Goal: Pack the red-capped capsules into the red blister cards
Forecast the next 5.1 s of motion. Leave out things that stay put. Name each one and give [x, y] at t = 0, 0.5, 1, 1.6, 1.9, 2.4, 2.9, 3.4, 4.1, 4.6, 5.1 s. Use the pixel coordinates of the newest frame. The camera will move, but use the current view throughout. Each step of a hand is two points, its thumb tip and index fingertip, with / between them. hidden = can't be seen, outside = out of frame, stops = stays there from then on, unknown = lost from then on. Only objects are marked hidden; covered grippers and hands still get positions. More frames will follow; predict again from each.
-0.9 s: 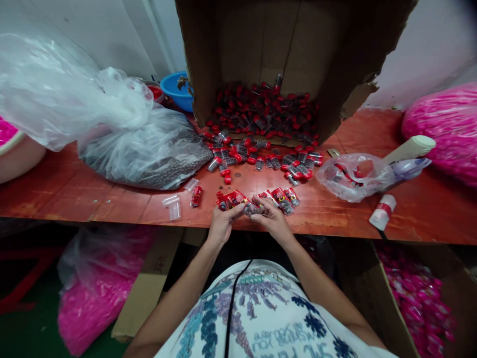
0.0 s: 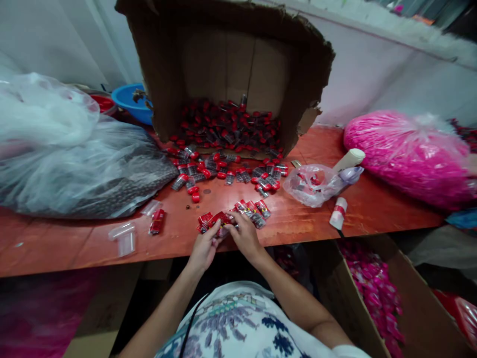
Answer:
bunch of red printed packaging cards: [209, 223] [213, 218] [208, 218] [210, 222] [206, 222] [204, 219] [201, 220] [204, 222] [209, 229] [222, 220] [306, 236]
bunch of packed red-capped capsules: [254, 211] [254, 211] [254, 211] [254, 211] [254, 211] [254, 211] [254, 211] [254, 211] [254, 211] [242, 214] [325, 242]
red-capped clear capsule: hidden hidden hidden [250, 210] [233, 223] [231, 222] [228, 227] [228, 227] [228, 231] hidden hidden
left hand: [222, 221]/[222, 219] [228, 220]/[225, 216] [220, 218]/[218, 215] [213, 219]/[210, 214] [215, 218]/[214, 213] [222, 224]/[216, 223] [220, 224]/[213, 221] [222, 230]/[216, 224] [225, 233]/[221, 229] [237, 226]/[228, 217] [318, 251]/[313, 239]
right hand: [228, 224]/[224, 212] [235, 215]/[230, 208] [260, 187]/[259, 182] [250, 213]/[250, 204] [229, 231]/[232, 212] [227, 232]/[234, 220] [229, 234]/[229, 220] [229, 235]/[229, 225] [229, 240]/[231, 232] [239, 216]/[245, 200] [317, 245]/[325, 233]

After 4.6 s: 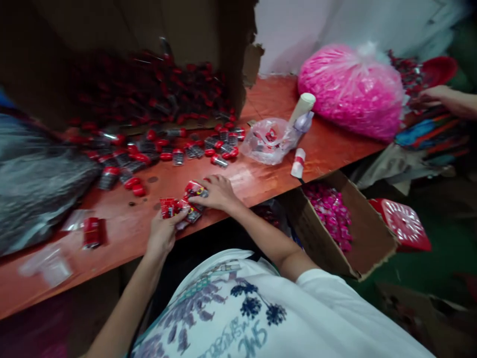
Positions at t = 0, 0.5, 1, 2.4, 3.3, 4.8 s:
bunch of red printed packaging cards: [171, 209] [268, 196] [253, 195] [143, 222] [149, 221] [148, 216]
bunch of packed red-capped capsules: [195, 196] [285, 196] [272, 204] hidden hidden hidden
red-capped clear capsule: hidden hidden hidden [182, 195] [160, 216] [152, 219]
left hand: [191, 209]/[181, 204] [279, 206]/[274, 197] [268, 199]/[262, 191] [158, 217]/[154, 217] [163, 209]/[159, 212] [171, 215]/[166, 214]
right hand: [193, 199]/[197, 179] [280, 201]/[286, 188] [274, 205]/[273, 201] [202, 196]/[197, 188] [183, 218]/[181, 206] [182, 219]/[180, 208]

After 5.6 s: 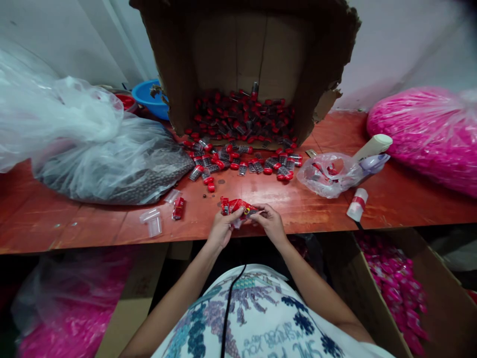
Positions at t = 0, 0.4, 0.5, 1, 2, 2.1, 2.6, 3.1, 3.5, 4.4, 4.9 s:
bunch of red printed packaging cards: [232, 207] [228, 207] [232, 205] [223, 208] [222, 213] [222, 214] [219, 212] [224, 208] [224, 210] [222, 208] [229, 208]
red-capped clear capsule: hidden hidden hidden hidden [264, 197] [264, 196] [244, 210] [245, 212] [244, 214] [244, 215] [247, 213]
left hand: [243, 210]/[241, 206] [240, 207]/[239, 203] [242, 206]/[240, 202] [232, 205]/[228, 205] [227, 204]/[226, 206] [227, 203]/[226, 206] [231, 204]/[229, 206] [239, 209]/[235, 207] [240, 214]/[233, 205] [239, 208]/[233, 209] [246, 216]/[239, 202]
right hand: [252, 215]/[252, 207] [254, 208]/[255, 199] [245, 207]/[242, 197] [280, 178]/[271, 170] [265, 198]/[262, 193] [264, 197]/[262, 194] [247, 214]/[243, 206] [247, 215]/[244, 209] [246, 219]/[243, 212] [246, 221]/[245, 211] [249, 219]/[247, 212]

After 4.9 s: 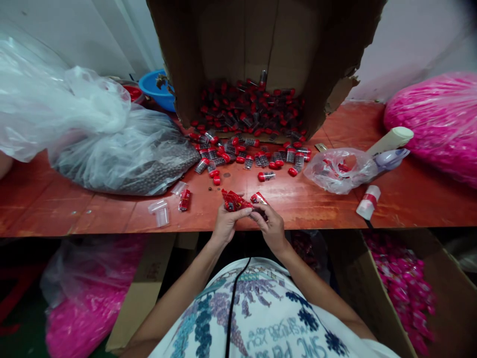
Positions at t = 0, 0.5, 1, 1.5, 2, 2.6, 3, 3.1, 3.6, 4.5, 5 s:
bunch of red printed packaging cards: [233, 201] [229, 201] [223, 206] [225, 205] [233, 203] [233, 209] [238, 208] [241, 205] [247, 199] [233, 199] [231, 202]
red-capped clear capsule: [251, 207] [247, 210] [243, 215] [246, 210] [251, 205] [273, 197] stops
left hand: [250, 210]/[243, 196] [246, 210]/[242, 208] [243, 213]/[234, 208] [242, 210]/[236, 208] [246, 212]/[243, 204] [245, 214]/[239, 203] [249, 211]/[244, 205] [251, 213]/[246, 205] [252, 204]/[252, 202] [243, 199]/[238, 194] [242, 203]/[238, 195]
right hand: [253, 213]/[252, 206] [250, 217]/[247, 207] [242, 220]/[242, 210] [245, 215]/[248, 205] [248, 218]/[249, 197] [272, 203]/[275, 193] [251, 210]/[249, 204] [254, 206]/[252, 202] [258, 202]/[258, 199] [270, 177]/[265, 173] [270, 180]/[266, 177]

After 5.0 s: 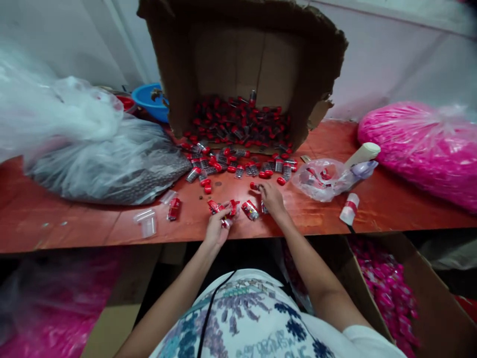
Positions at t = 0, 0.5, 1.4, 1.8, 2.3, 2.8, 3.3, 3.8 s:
bunch of red printed packaging cards: [223, 210] [232, 209] [229, 209] [228, 209] [229, 207] [233, 208] [230, 208] [234, 213]
red-capped clear capsule: [257, 188] [252, 203] [254, 212] [254, 213] [249, 217] [249, 215] [247, 216] [251, 207]
left hand: [233, 211]/[229, 203] [242, 223]/[238, 207] [239, 207]/[236, 208] [241, 208]/[238, 209] [243, 212]/[239, 210] [247, 215]/[243, 210] [246, 217]/[242, 212] [244, 214]/[246, 211]
right hand: [261, 189]/[257, 186] [254, 210]/[255, 200] [256, 219]/[258, 212] [255, 219]/[257, 211] [251, 225]/[250, 214] [251, 222]/[253, 215] [250, 224]/[250, 210] [258, 215]/[259, 207]

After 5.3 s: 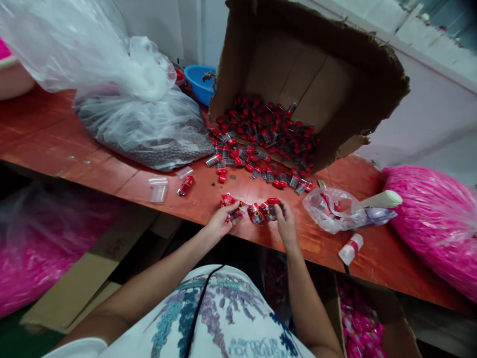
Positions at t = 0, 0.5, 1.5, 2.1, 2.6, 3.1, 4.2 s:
red-capped clear capsule: [273, 208] [250, 222] [251, 221] [253, 221] [252, 218] [256, 221] [257, 222]
left hand: [240, 203]/[238, 203] [239, 202]/[238, 202] [248, 208]/[244, 206] [250, 212]/[245, 200] [250, 207]/[247, 207] [255, 214]/[249, 211] [254, 216]/[250, 210]
right hand: [277, 207]/[274, 200] [254, 218]/[253, 209] [255, 220]/[256, 214] [257, 220]/[255, 214] [258, 222]/[256, 209] [260, 222]/[259, 215] [254, 228]/[257, 216]

